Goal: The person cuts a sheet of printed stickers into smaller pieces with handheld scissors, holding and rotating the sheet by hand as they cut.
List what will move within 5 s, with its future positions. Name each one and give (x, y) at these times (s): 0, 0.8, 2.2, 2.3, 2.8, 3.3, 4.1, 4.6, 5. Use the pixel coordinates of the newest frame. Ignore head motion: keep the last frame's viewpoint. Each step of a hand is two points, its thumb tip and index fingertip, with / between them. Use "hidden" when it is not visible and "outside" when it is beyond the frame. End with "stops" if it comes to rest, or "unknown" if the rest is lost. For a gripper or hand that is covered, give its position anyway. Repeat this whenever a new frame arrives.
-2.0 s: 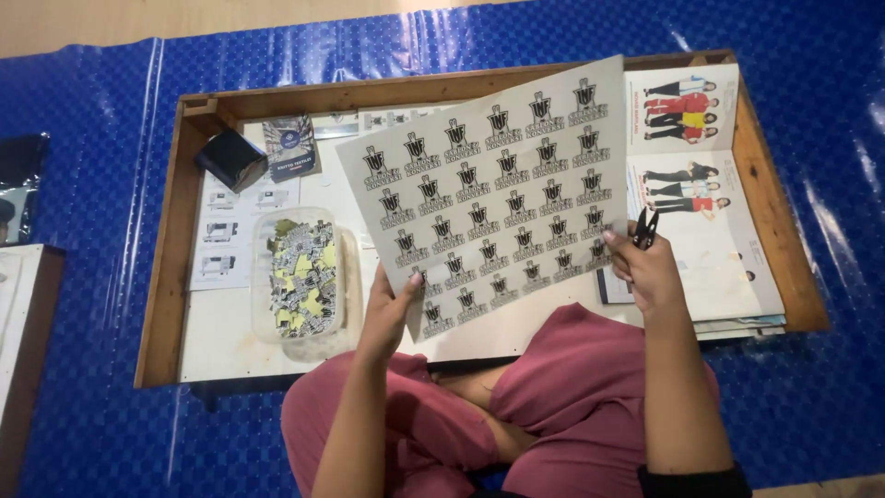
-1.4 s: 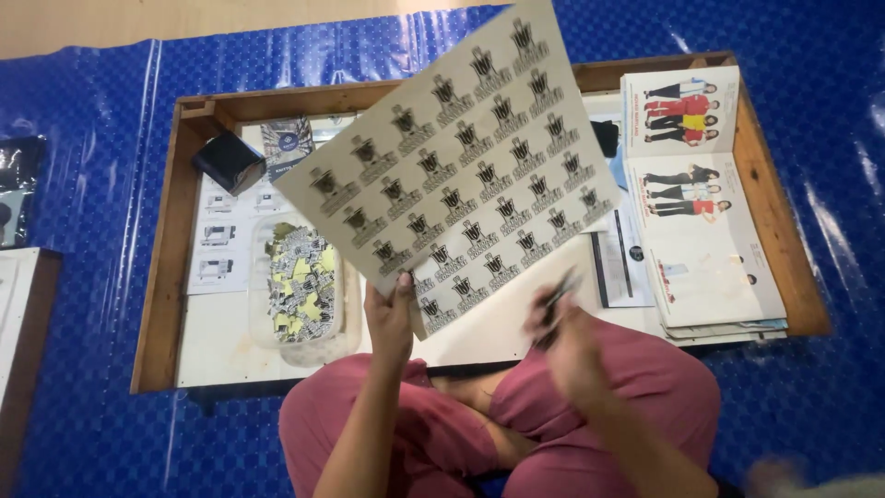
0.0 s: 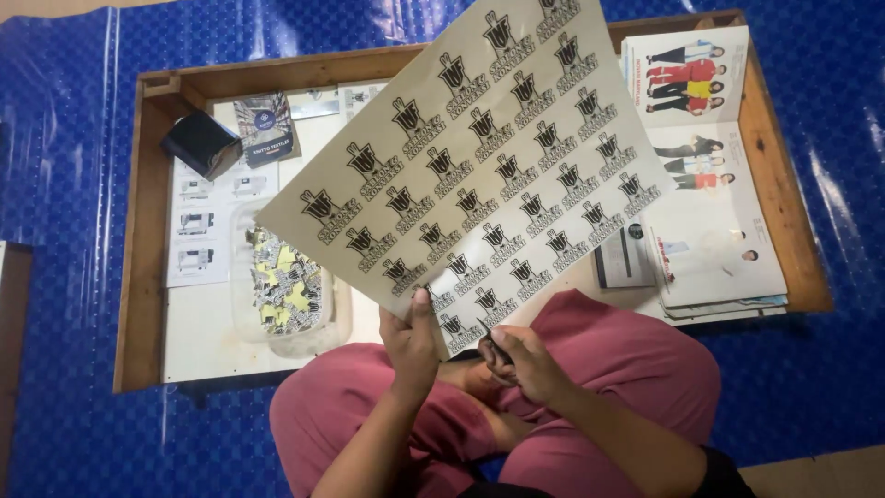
right hand: (494, 330)/(494, 363) (495, 325)/(489, 360) (494, 322)/(493, 359) (494, 322)/(492, 360) (494, 323)/(494, 360) (496, 321)/(509, 366) (503, 334)/(504, 340) (500, 331)/(501, 329) (500, 327)/(504, 329)

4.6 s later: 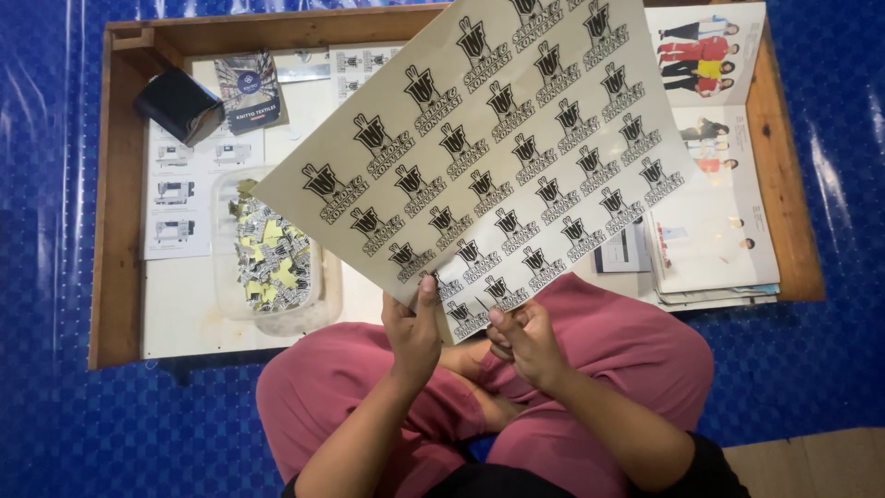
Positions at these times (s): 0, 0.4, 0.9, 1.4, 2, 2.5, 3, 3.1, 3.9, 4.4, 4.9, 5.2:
clear sticker sheet with large black logos: (489, 149) (490, 151) (498, 153) (505, 158) (502, 159) (502, 159) (504, 160) (504, 159) (509, 160) (510, 162) (478, 180) (468, 196)
left hand: (426, 281)/(417, 261) (427, 284)/(420, 265) (433, 281)/(423, 262) (440, 283)/(430, 264) (440, 282)/(430, 263) (442, 282)/(434, 264) (444, 281)/(434, 263) (444, 281)/(434, 263) (452, 281)/(440, 266) (457, 285)/(445, 269) (448, 287)/(433, 271) (436, 269)/(439, 264)
right hand: (495, 314)/(495, 312) (494, 310)/(498, 313) (494, 313)/(495, 309) (494, 312)/(495, 309) (494, 311)/(497, 320) (494, 305)/(497, 305) (494, 305)/(498, 305) (490, 303)/(496, 302) (494, 299)/(493, 299) (492, 288)/(489, 290) (485, 293)/(483, 279) (485, 298)/(482, 279)

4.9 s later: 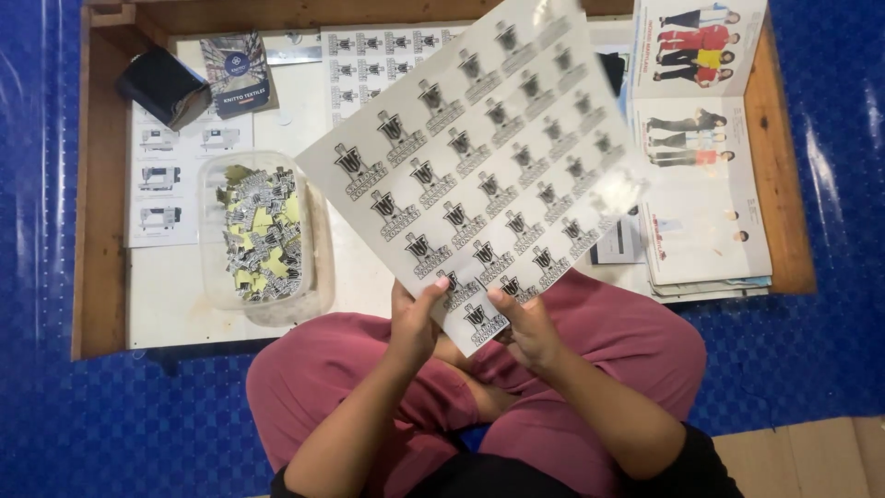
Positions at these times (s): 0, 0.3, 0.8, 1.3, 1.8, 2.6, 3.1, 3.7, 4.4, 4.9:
clear sticker sheet with large black logos: (477, 169) (466, 185) (480, 164) (476, 165) (480, 167) (482, 169) (472, 185) (497, 168) (398, 127) (426, 137)
small black snip scissors: (492, 299) (490, 301) (489, 299) (489, 297) (492, 297) (490, 297) (488, 297) (484, 298) (508, 307) (483, 289)
left hand: (445, 278)/(429, 262) (433, 260)/(436, 254) (431, 264)/(435, 239) (431, 265)/(432, 234) (437, 263)/(441, 236) (439, 264)/(447, 241) (422, 252)/(406, 237) (426, 261)/(428, 239) (353, 250)/(342, 226) (378, 250)/(371, 225)
right hand: (483, 284)/(480, 270) (483, 290)/(480, 270) (481, 283)/(485, 282) (477, 282)/(482, 270) (486, 288)/(486, 266) (490, 294)/(488, 270) (481, 301)/(486, 273) (477, 284)/(476, 287) (504, 311)/(501, 317) (489, 289)/(479, 306)

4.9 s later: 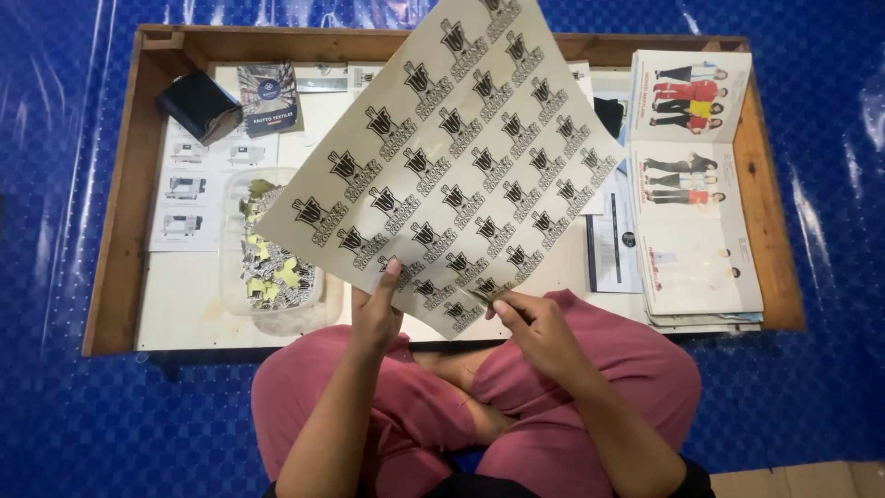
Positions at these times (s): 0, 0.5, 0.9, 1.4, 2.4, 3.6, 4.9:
clear sticker sheet with large black logos: (445, 160) (451, 168) (452, 174) (461, 185) (489, 196) stops
left hand: (394, 261)/(389, 237) (394, 262)/(386, 239) (405, 264)/(396, 244) (416, 255)/(411, 246) (433, 261)/(443, 248) stops
right hand: (497, 302)/(487, 319) (491, 295)/(472, 305) (485, 306)/(477, 318) (484, 301)/(477, 319) (472, 281)/(468, 296) (483, 286)/(472, 286) (483, 286)/(470, 287)

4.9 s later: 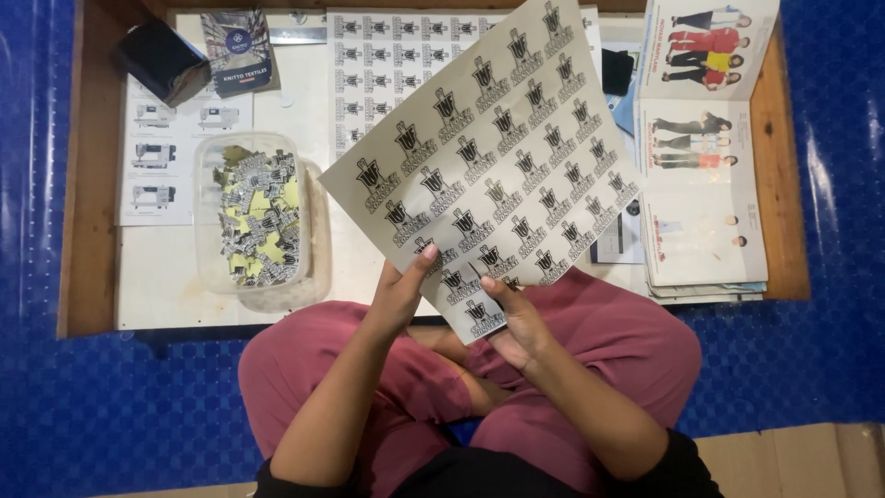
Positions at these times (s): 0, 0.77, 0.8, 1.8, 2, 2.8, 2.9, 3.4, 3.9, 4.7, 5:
clear sticker sheet with large black logos: (487, 169) (489, 171) (489, 171) (495, 172) (500, 172) (495, 178) (502, 174) (507, 171) stops
left hand: (430, 243)/(439, 223) (436, 244)/(447, 223) (436, 244)/(447, 223) (443, 250)/(457, 232) (447, 252)/(464, 236) (420, 244)/(433, 234) (420, 245)/(431, 236) (425, 240)/(447, 232) stops

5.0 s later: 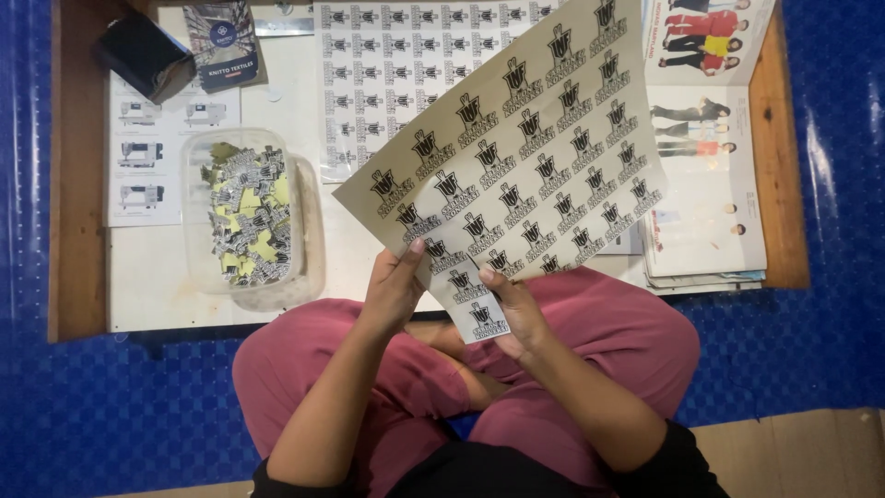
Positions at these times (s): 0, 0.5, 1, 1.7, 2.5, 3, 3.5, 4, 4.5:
clear sticker sheet with large black logos: (505, 166) (506, 169) (506, 168) (498, 168) (410, 138) (447, 148) (475, 142) (436, 129) (447, 141)
small black snip scissors: (480, 271) (479, 270) (479, 270) (479, 271) (473, 285) (520, 243) (536, 247) (561, 244) (490, 269)
left hand: (421, 234)/(441, 228) (424, 236)/(445, 229) (421, 237)/(444, 230) (414, 235)/(436, 227) (330, 233)/(333, 222) (368, 229)/(369, 211) (381, 242)/(384, 237) (359, 230)/(360, 227) (373, 226)/(380, 209)
right hand: (473, 261)/(459, 261) (473, 264)/(456, 261) (473, 267)/(458, 264) (476, 261)/(455, 267) (484, 285)/(473, 309) (491, 256)/(503, 258) (508, 248)/(529, 242) (574, 248)/(551, 237) (505, 259)/(494, 296)

